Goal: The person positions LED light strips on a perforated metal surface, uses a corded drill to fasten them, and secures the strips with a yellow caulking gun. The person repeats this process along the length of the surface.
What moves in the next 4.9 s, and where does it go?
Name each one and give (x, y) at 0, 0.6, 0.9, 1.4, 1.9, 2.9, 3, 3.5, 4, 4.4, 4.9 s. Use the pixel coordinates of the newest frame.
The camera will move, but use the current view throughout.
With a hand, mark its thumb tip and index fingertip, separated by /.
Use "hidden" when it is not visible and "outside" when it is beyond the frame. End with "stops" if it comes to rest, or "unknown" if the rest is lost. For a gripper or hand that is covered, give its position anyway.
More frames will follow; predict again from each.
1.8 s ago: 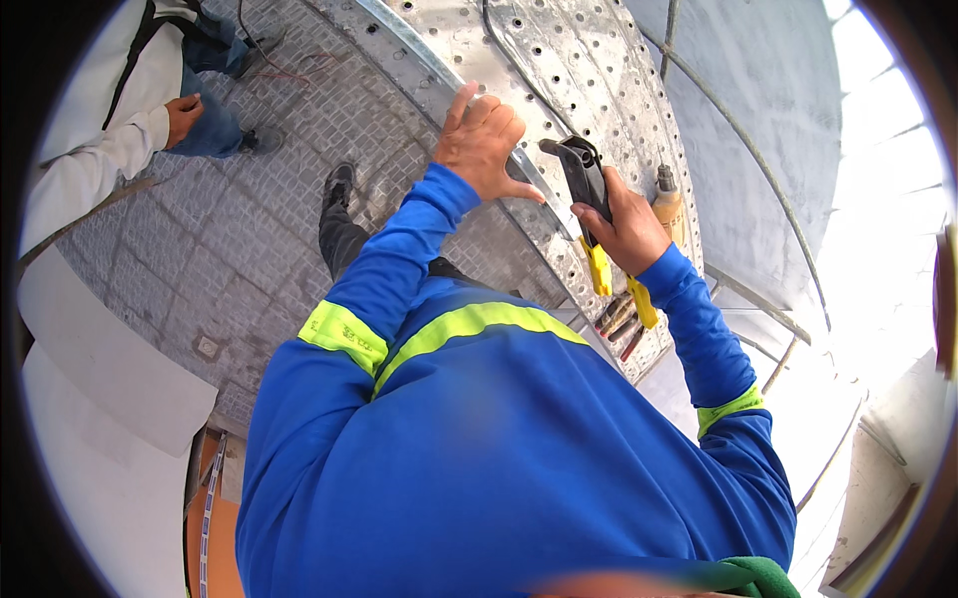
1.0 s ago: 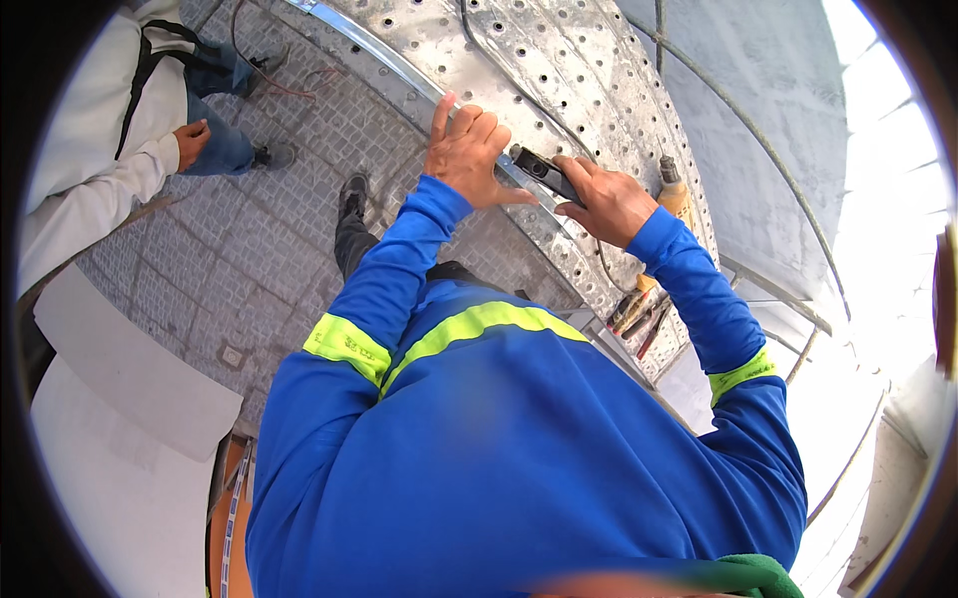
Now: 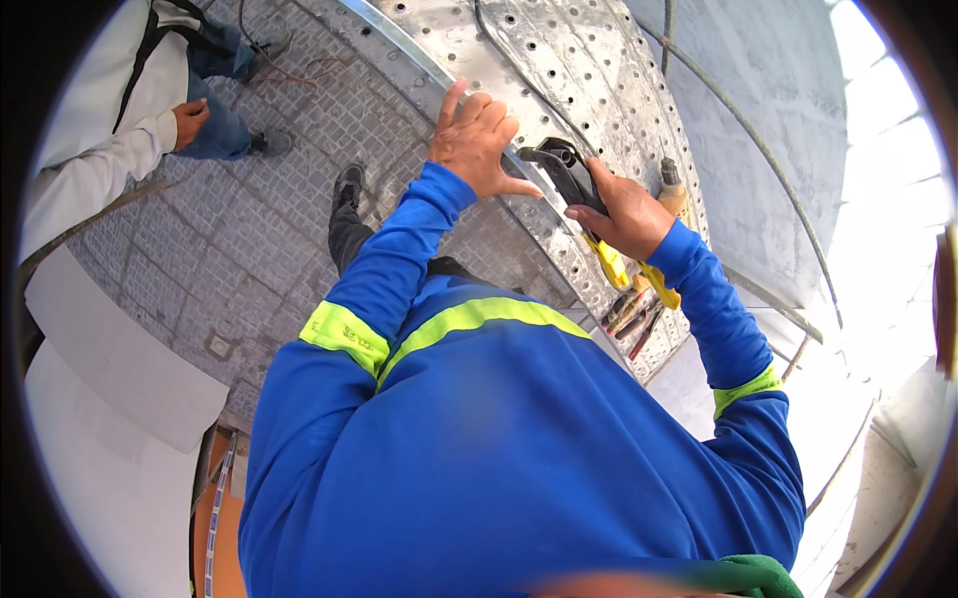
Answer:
yellow-handled rivet gun: (587, 202) (576, 197) (591, 213) (577, 206) (584, 208) (591, 210) (594, 199) (590, 183) (591, 213) (589, 202) (593, 218)
long shiny metal channel: (430, 66) (419, 64) (415, 62) (415, 59) (416, 58) (422, 69) (426, 78) (426, 103) (417, 88) (419, 85) (419, 77)
left hand: (534, 189)/(509, 128) (540, 191)/(516, 126) (540, 186)/(517, 126) (543, 191)/(521, 127) (546, 189)/(525, 131) (539, 186)/(518, 122) (544, 194)/(513, 120) (547, 189)/(513, 113) (546, 182)/(518, 113) stops
right hand: (575, 209)/(588, 185) (564, 210)/(580, 173) (564, 211)/(582, 173) (567, 218)/(580, 180) (566, 219)/(585, 181) (568, 219)/(582, 166) stops

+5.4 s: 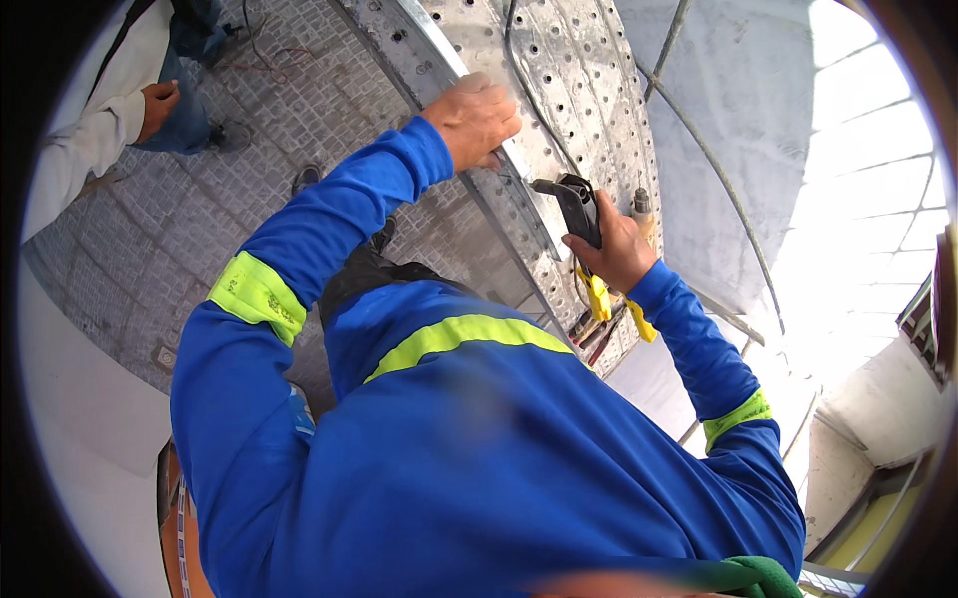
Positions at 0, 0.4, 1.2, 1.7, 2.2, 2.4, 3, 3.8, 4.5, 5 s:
yellow-handled rivet gun: (587, 236) (573, 251) (560, 259) (570, 254) (561, 235) (564, 245) (564, 258) (551, 234) (568, 234) (553, 248)
long shiny metal channel: (452, 63) (448, 70) (440, 65) (451, 60) (511, 183) stops
left hand: (488, 163)/(496, 129) (490, 164)/(498, 137) (495, 162)/(498, 140) (511, 196)/(517, 141) (610, 327)/(555, 272) (606, 327)/(550, 269) (596, 328)/(577, 288) (562, 298)/(541, 275) (551, 269)/(541, 255) (577, 329)/(552, 276)
right hand: (567, 243)/(587, 192) (552, 249)/(576, 215) (546, 245)/(573, 218) (542, 232)/(574, 205) (543, 200)/(563, 184) (547, 203)/(556, 190) (550, 278)/(551, 269) (521, 273)/(529, 256) (591, 308)/(590, 287) (532, 289)/(533, 280)

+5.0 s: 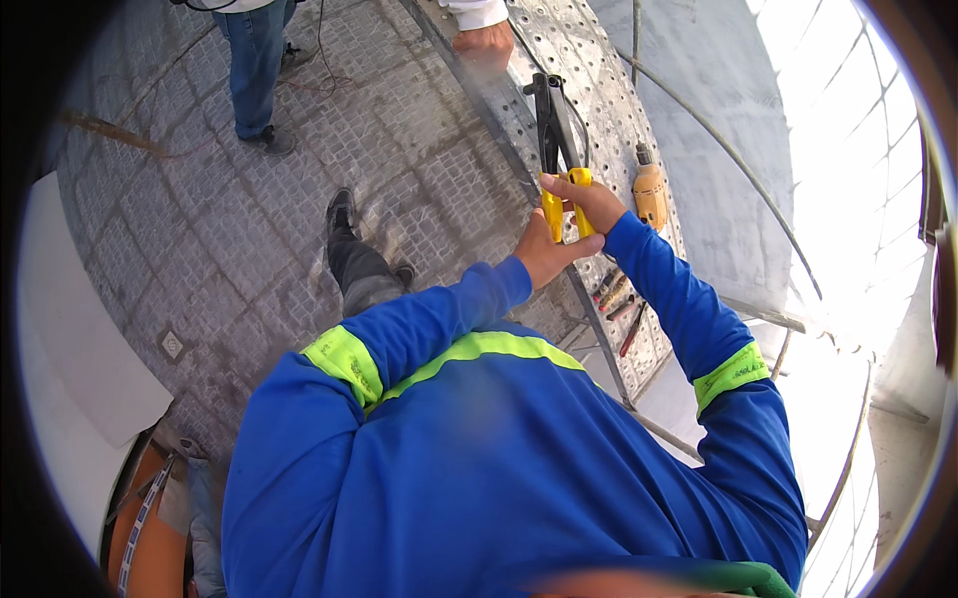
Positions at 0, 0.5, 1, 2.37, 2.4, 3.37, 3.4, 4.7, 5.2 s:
yellow-handled rivet gun: (558, 154) (552, 154) (558, 150) (629, 227) (633, 230) (689, 102) (688, 89) (609, 159) (609, 159)
long shiny metal channel: (509, 82) (509, 82) (509, 82) (509, 82) (509, 82) (509, 82) (509, 82) (481, 5) (462, 9)
left hand: (596, 247)/(565, 207) (557, 222)/(558, 209) (557, 211)/(554, 208) (553, 258)/(543, 239) (559, 259)/(547, 239) (648, 73)/(657, 59) (652, 56)/(660, 44) (488, 109)/(495, 86) (488, 112)/(501, 92)
right hand: (540, 177)/(544, 198) (542, 202)/(562, 187) (571, 184)/(572, 187) (603, 300)/(608, 271) (602, 294)/(609, 264) (651, 93)/(660, 90) (649, 89)/(660, 87) (515, 120)/(525, 114) (512, 141)/(519, 126)

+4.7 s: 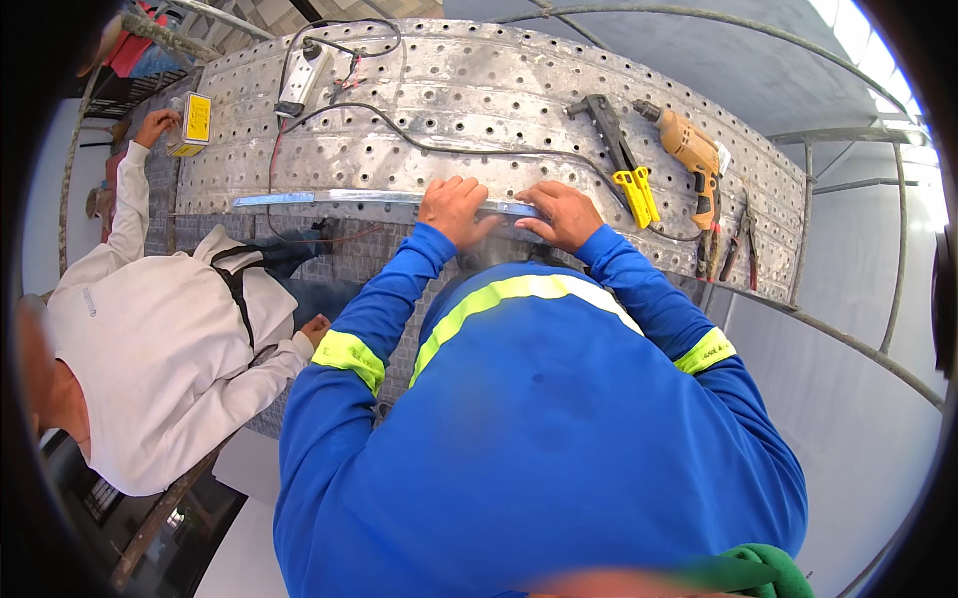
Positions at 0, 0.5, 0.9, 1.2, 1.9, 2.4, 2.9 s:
long shiny metal channel: (392, 199) (386, 205) (371, 195) (381, 184) (429, 194) (414, 198) (399, 199)
worn tin snips: (708, 247) (708, 247) (708, 247) (708, 247) (726, 240) (750, 252) (549, 218)
left hand: (494, 221)/(479, 203) (497, 226)/(488, 207) (462, 222)/(462, 183) (459, 215)/(464, 175) (457, 215)/(465, 184) (464, 225)/(469, 184) (478, 221)/(474, 184)
right hand: (520, 221)/(521, 200) (534, 235)/(527, 216) (544, 229)/(534, 210) (582, 198)/(582, 165) (713, 237)/(726, 228) (760, 248)/(746, 239) (547, 263)/(546, 229)

